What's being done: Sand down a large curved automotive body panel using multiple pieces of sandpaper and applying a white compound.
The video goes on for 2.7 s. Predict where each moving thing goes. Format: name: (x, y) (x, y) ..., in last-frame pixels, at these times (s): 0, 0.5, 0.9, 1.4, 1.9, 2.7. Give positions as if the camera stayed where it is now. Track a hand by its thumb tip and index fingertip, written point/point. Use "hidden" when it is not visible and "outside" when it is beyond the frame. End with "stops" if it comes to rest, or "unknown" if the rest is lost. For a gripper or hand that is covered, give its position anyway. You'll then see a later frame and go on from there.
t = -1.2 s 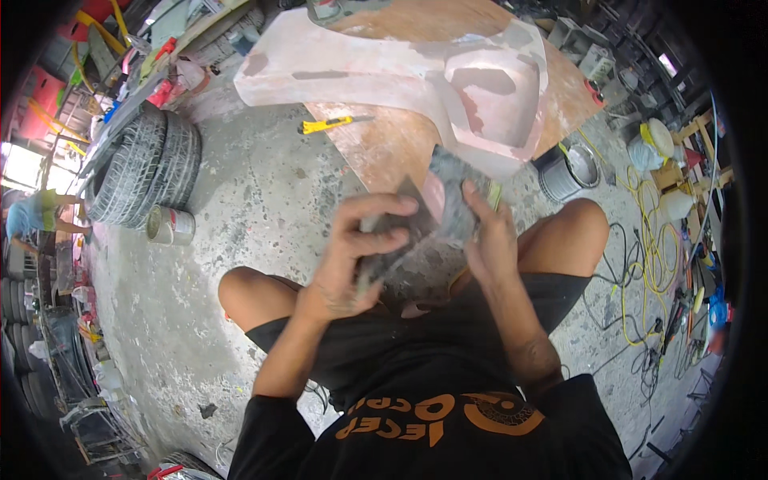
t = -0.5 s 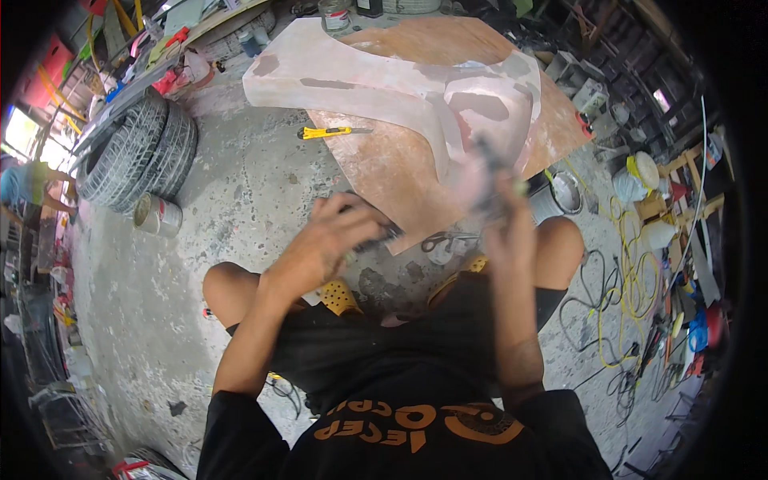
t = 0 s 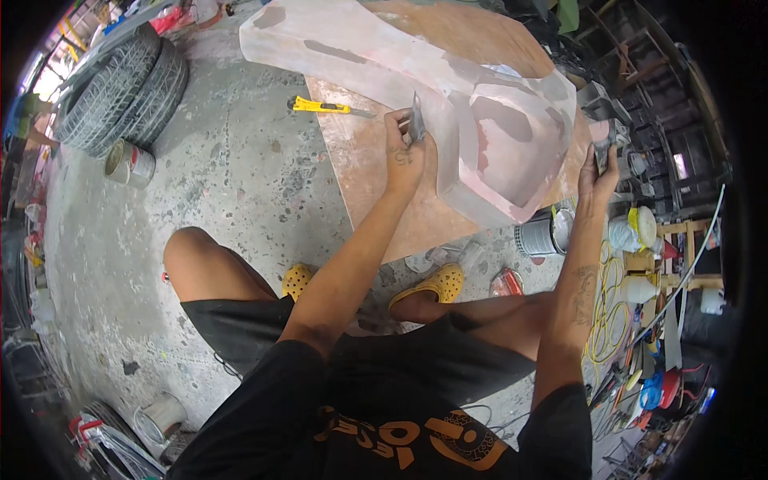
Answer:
dark flat putty spreader: (416, 120) (426, 122) (430, 123) (437, 126) (441, 125) (447, 140)
gray scraper with pink filler: (600, 144) (562, 136) (557, 138) stops
left hand: (421, 135)/(410, 114) (432, 139)/(421, 112) (438, 140)/(427, 114) (438, 146)/(433, 116) (439, 149)/(438, 119) (437, 164)/(443, 132)
right hand: (610, 145)/(608, 136) (575, 136)/(575, 127) (569, 138)/(566, 130) stops

